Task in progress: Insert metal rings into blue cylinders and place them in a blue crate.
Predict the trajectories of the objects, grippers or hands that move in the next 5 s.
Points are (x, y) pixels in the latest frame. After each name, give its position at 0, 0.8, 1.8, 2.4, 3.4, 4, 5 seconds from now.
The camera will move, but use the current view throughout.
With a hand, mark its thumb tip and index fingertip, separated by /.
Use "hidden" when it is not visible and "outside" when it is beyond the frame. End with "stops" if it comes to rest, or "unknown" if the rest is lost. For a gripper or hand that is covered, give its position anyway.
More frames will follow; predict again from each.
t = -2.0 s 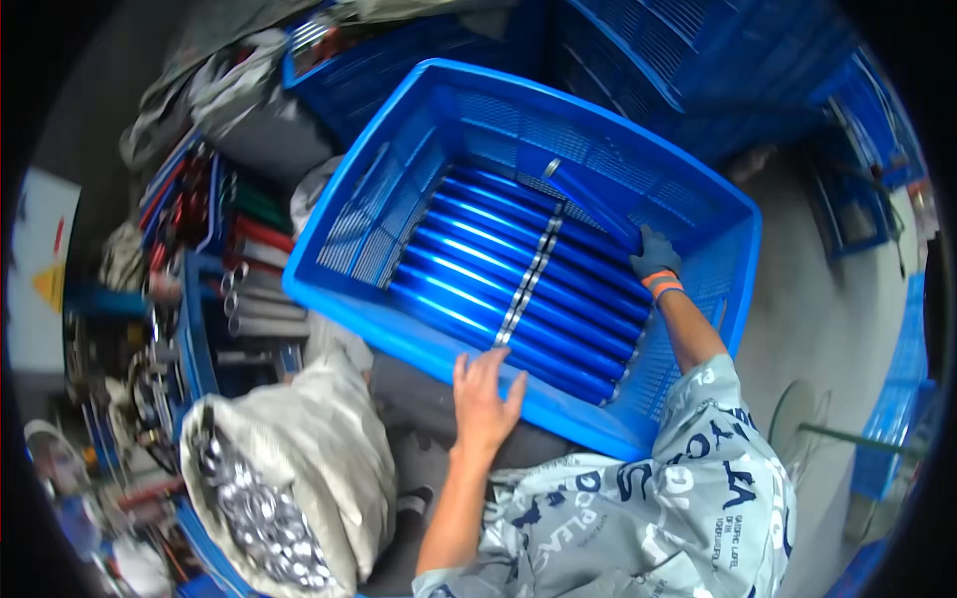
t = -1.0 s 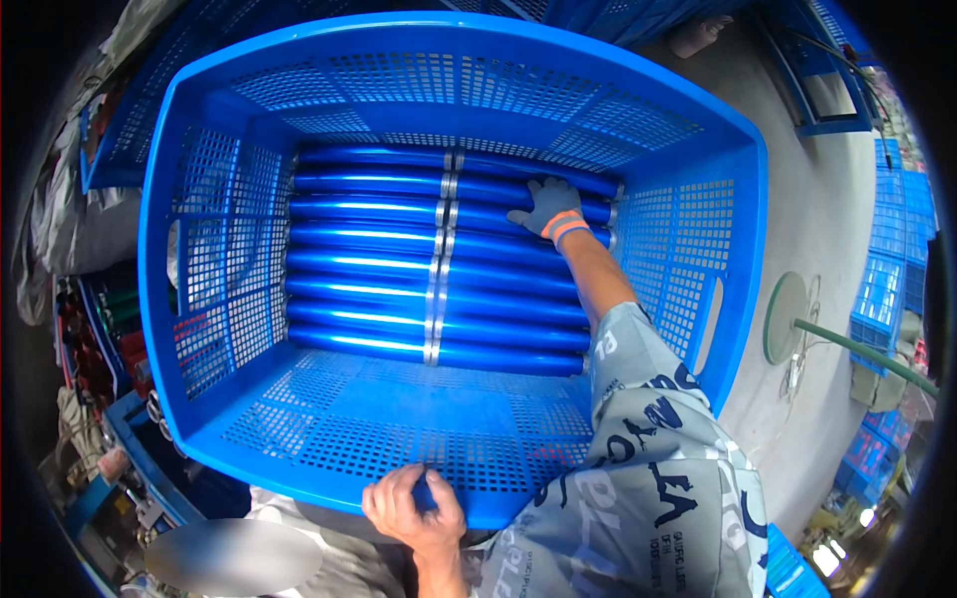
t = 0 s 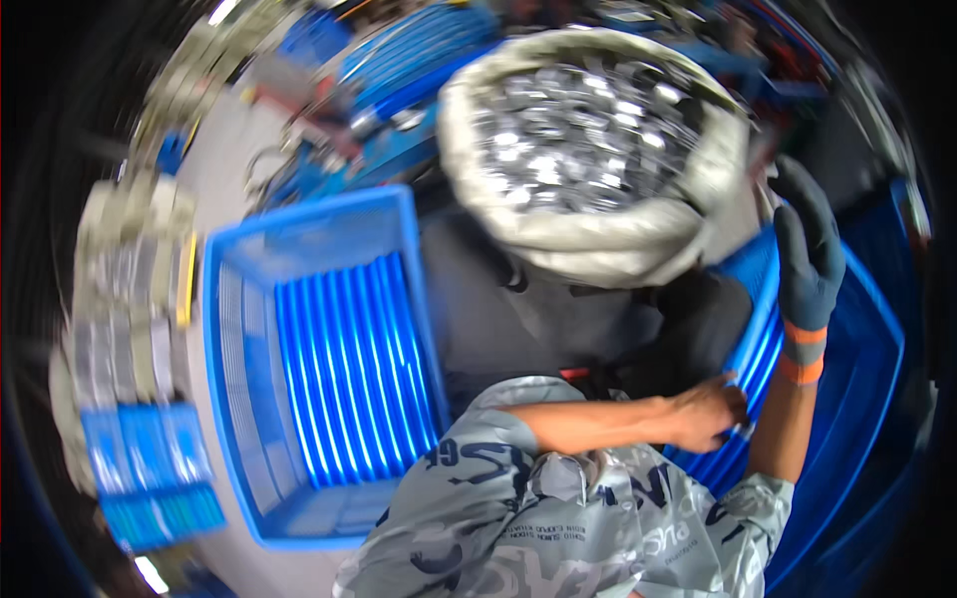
blue metal cylinder: (426, 84) (426, 84) (426, 84) (426, 84) (426, 84) (426, 84) (412, 109)
blue metal cylinder: hidden (373, 351) (288, 294) (369, 245) (348, 243) (369, 218) (319, 255)
silver metal ring: hidden hidden (535, 191) (496, 199) (213, 255) (226, 242) (298, 314)
silver metal ring: hidden hidden hidden hidden (537, 174) (502, 196) (329, 209)
left hand: (722, 438)/(743, 425) (386, 386)/(376, 396) (305, 286)/(285, 255) (392, 262)/(397, 204) (260, 240)/(276, 229) (275, 220)/(294, 211) (328, 280)/(307, 265)
right hand: (786, 208)/(786, 167) (588, 227)/(571, 202) (561, 163)/(528, 162) (499, 231)/(498, 166) (543, 174)/(539, 184) (496, 222)/(504, 176) (437, 97)/(435, 84)

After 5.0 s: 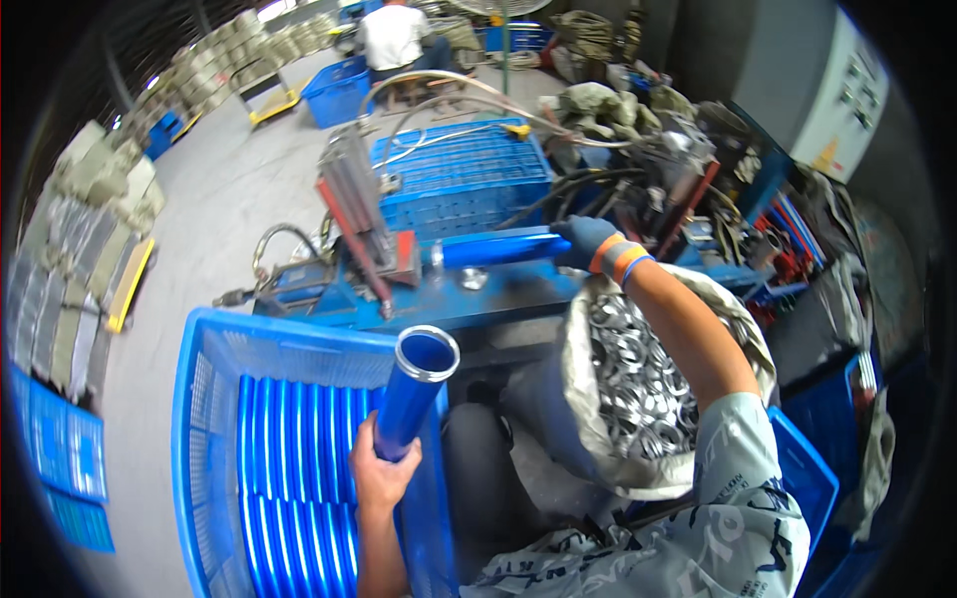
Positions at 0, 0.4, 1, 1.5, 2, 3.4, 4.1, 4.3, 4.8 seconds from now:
blue metal cylinder: (516, 248) (503, 241) (767, 198) (855, 427) (649, 592) hidden hidden hidden hidden
blue metal cylinder: (405, 407) (375, 408) (455, 350) (412, 284) (487, 340) (550, 457) (539, 383) (530, 250) (515, 247)
silver metal ring: (386, 480) (408, 504) (318, 389) hidden hidden (383, 437) (377, 397) (354, 297) (415, 260)
silver metal ring: (426, 353) (351, 327) (547, 322) (471, 230) hidden (657, 465) (624, 375) (631, 223) (603, 239)
left hand: (416, 441)/(386, 414) (408, 442)/(395, 422) (438, 376)/(426, 328) (443, 340)/(429, 302) (553, 301)/(513, 227) (534, 476)/(559, 435) (533, 409)/(545, 364) (527, 294)/(535, 229) (519, 261)/(527, 232)
right hand: (564, 257)/(559, 237) (564, 243)/(558, 233) (757, 329)/(772, 270) (810, 478)/(833, 456) outside (661, 503)/(682, 436) (696, 442)/(709, 389) (672, 421)/(695, 375) (654, 419)/(672, 375)

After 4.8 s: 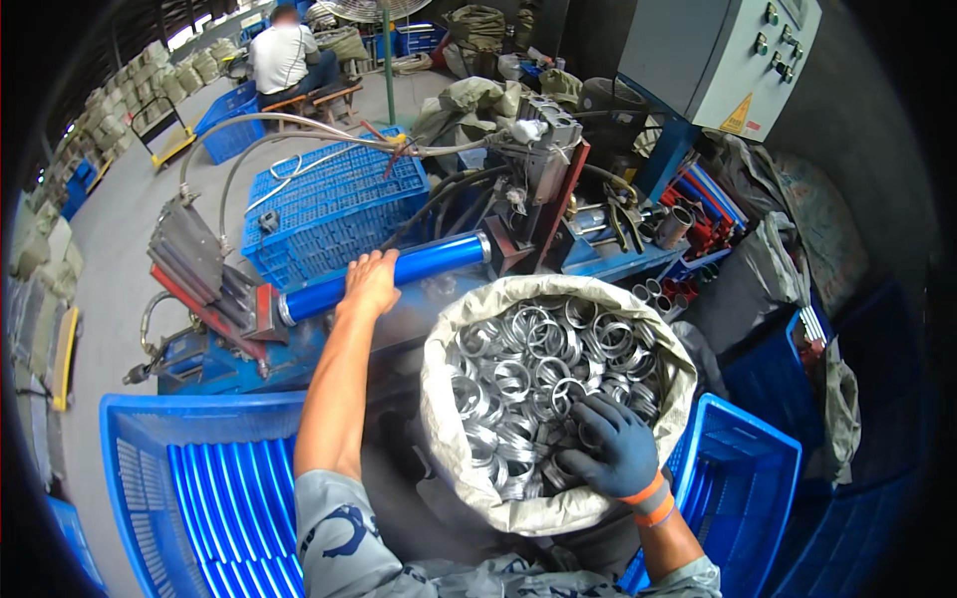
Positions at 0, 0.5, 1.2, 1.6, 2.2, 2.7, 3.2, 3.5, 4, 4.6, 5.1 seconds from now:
blue metal cylinder: hidden hidden hidden hidden outside outside (327, 482) (458, 543) (441, 549) (433, 547) (337, 539)
silver metal ring: (484, 247) (482, 256) hidden hidden hidden hidden hidden (517, 272) stops
silver metal ring: hidden hidden hidden hidden hidden hidden (599, 445) (601, 475) (600, 498) (574, 484) (125, 545)
left hand: (390, 292)/(395, 257) (396, 298)/(395, 258) (299, 545)/(275, 539) (242, 564)/(227, 567) outside/(260, 594) outside (339, 528)/(309, 485) (442, 566)/(459, 517) (437, 570)/(457, 521) (437, 561)/(455, 512) (273, 558)/(273, 497)
right hand: (567, 458)/(580, 406) (567, 463)/(580, 411) (565, 435)/(560, 412) (590, 404)/(595, 389) (603, 388)/(602, 363) (577, 422)/(587, 414) (639, 451)/(592, 396) (620, 502)/(600, 418) (608, 539)/(598, 434) (587, 510)/(569, 448) (543, 404)/(538, 387)

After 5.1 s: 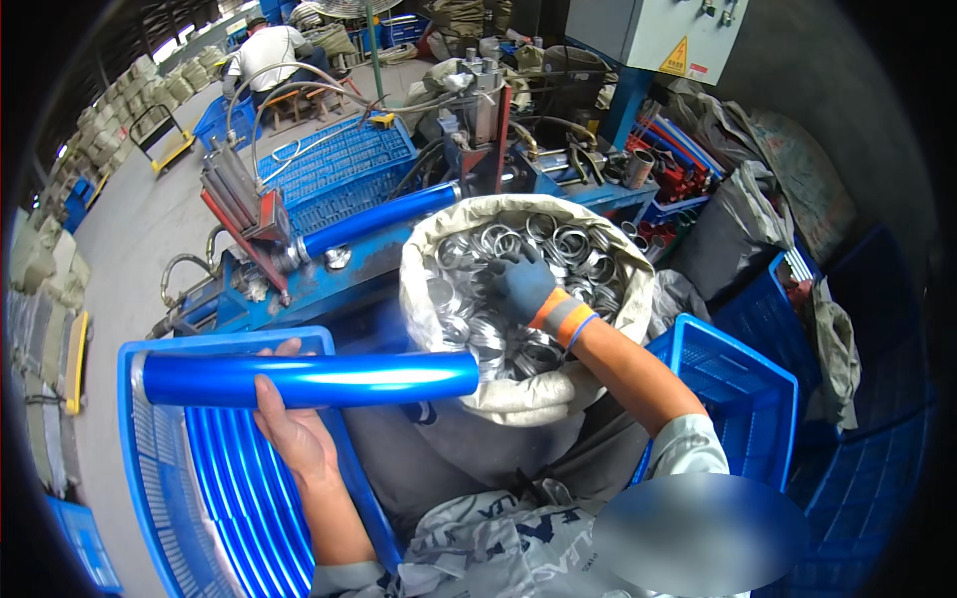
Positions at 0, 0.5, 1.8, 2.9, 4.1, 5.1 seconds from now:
blue metal cylinder: (377, 218) (377, 218) (360, 227) (667, 144) (640, 430) hidden
blue metal cylinder: (307, 380) (348, 367) (293, 336) (365, 224) hidden (377, 210)
silver metal ring: (302, 250) (302, 250) (299, 251) (543, 210) hidden hidden
silver metal ring: (456, 191) (456, 191) hidden hidden (651, 380) hidden
silver metal ring: (139, 378) (222, 412) (206, 387) (284, 247) hidden (302, 236)
silver metal ring: hidden (485, 323) (369, 284) (447, 201) hidden hidden
left hand: (254, 383)/(264, 350) (292, 387)/(308, 355) (255, 374)/(272, 352) (357, 216)/(356, 227) (303, 350)/(302, 349) (312, 425)/(298, 425)
right hand: (494, 305)/(490, 292) (500, 306)/(485, 310) (386, 204)/(390, 187) (625, 172)/(625, 149) (632, 456)/(652, 454) (706, 327)/(708, 310)

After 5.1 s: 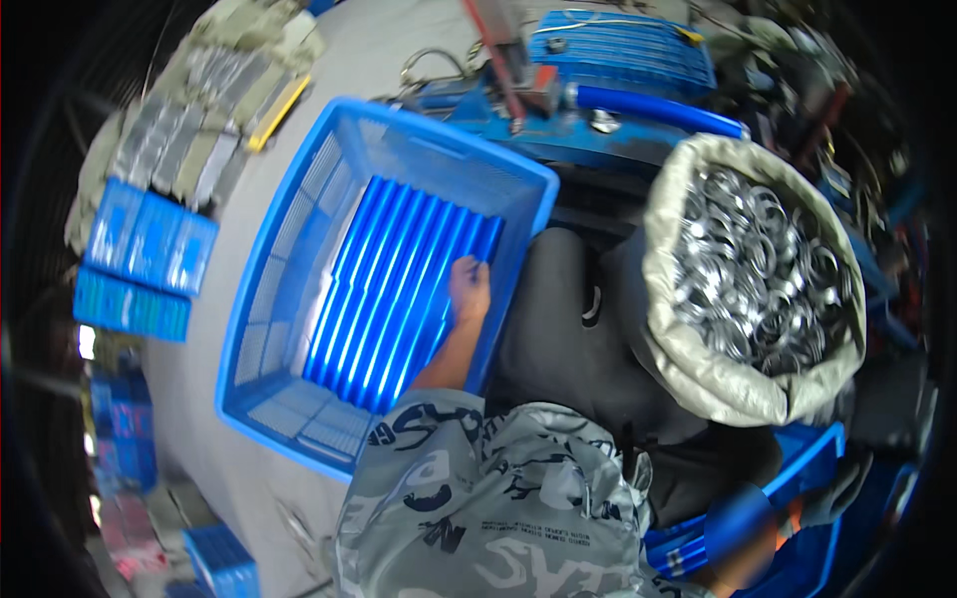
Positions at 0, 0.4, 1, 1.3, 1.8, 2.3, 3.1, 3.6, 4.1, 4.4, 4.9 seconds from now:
blue metal cylinder: hidden (423, 374) (434, 363) (460, 240) (647, 241) (642, 254) (654, 164) (612, 243) (611, 249) (618, 238) (588, 176)
silver metal ring: hidden hidden hidden hidden (793, 300) (774, 303) (730, 108) (440, 161) (427, 180) (436, 163) (443, 164)
silver metal ring: hidden hidden hidden hidden hidden hidden hidden (789, 325) (756, 320) (762, 316) (706, 197)
left hand: (482, 267)/(468, 259) (435, 385)/(414, 382) (448, 376)/(429, 364) (470, 273)/(444, 254) (595, 262)/(615, 202) (594, 268)/(627, 217) (607, 248)/(607, 179) (536, 203)/(577, 189) (565, 231)/(590, 210) (581, 224)/(601, 198) (521, 173)/(566, 164)
right hand: (855, 469)/(867, 456) (722, 332)/(747, 282) (740, 301)/(744, 298) (735, 305)/(748, 301) (811, 331)/(799, 283) (766, 336)/(789, 271) (751, 360)/(759, 330) (790, 347)/(788, 332) (745, 350)/(768, 295) (747, 343)/(777, 289) (806, 222)/(807, 188)

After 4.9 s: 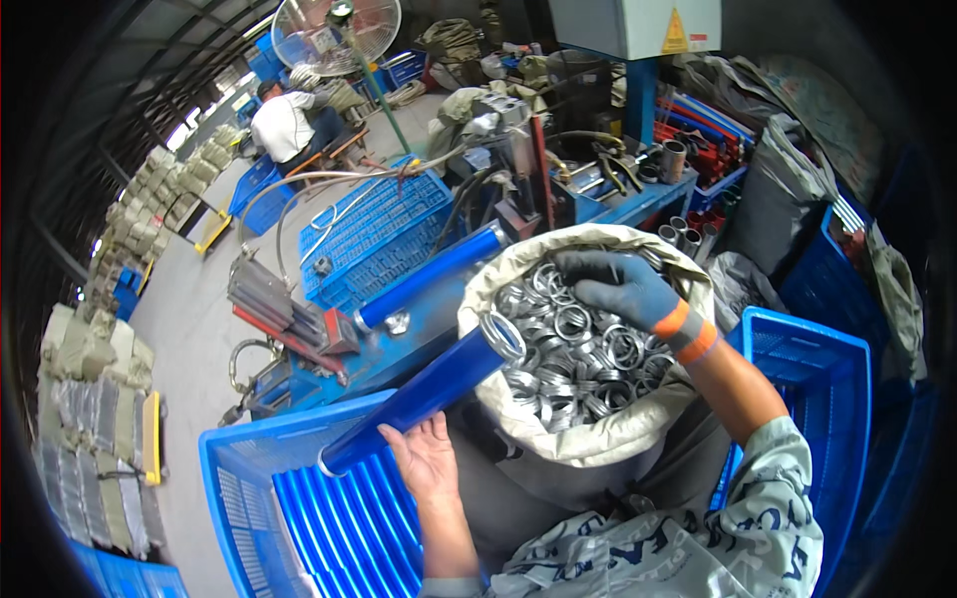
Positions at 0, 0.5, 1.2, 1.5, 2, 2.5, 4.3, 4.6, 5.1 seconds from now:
blue metal cylinder: (429, 277) (409, 281) (572, 90) (772, 175) (858, 293) (750, 455) hidden hidden hidden
blue metal cylinder: (419, 399) (318, 432) (372, 269) (420, 277) (411, 277) stops
blue metal cylinder: hidden hidden hidden hidden hidden hidden (430, 574) (435, 572) (392, 538)
silver metal ring: (360, 321) (355, 313) (532, 240) (652, 324) (765, 334) hidden hidden hidden hidden
silver metal ring: (499, 235) (575, 168) (731, 49) (796, 8) (810, 310) (772, 404) hidden hidden hidden
silver metal ring: (325, 462) (292, 501) (292, 331) (354, 325) (347, 327) hidden (378, 288) stops
silver metal ring: (502, 336) (387, 374) (485, 211) (501, 237) (491, 237) hidden hidden hidden hidden
left hand: (377, 432)/(399, 398) (313, 469)/(325, 443) (387, 271)/(387, 269) (427, 266)/(433, 277) (416, 267)/(429, 285) (372, 343)/(373, 337) (447, 581)/(429, 587) (442, 577)/(423, 580) (419, 544)/(401, 552)
right hand: (573, 293)/(558, 264) (448, 260)/(438, 250) (554, 196)/(563, 164) (704, 306)/(712, 254) (804, 324)/(817, 301) (719, 496)/(741, 491) (597, 372)/(578, 330) (599, 371)/(575, 342) (631, 333)/(622, 311)

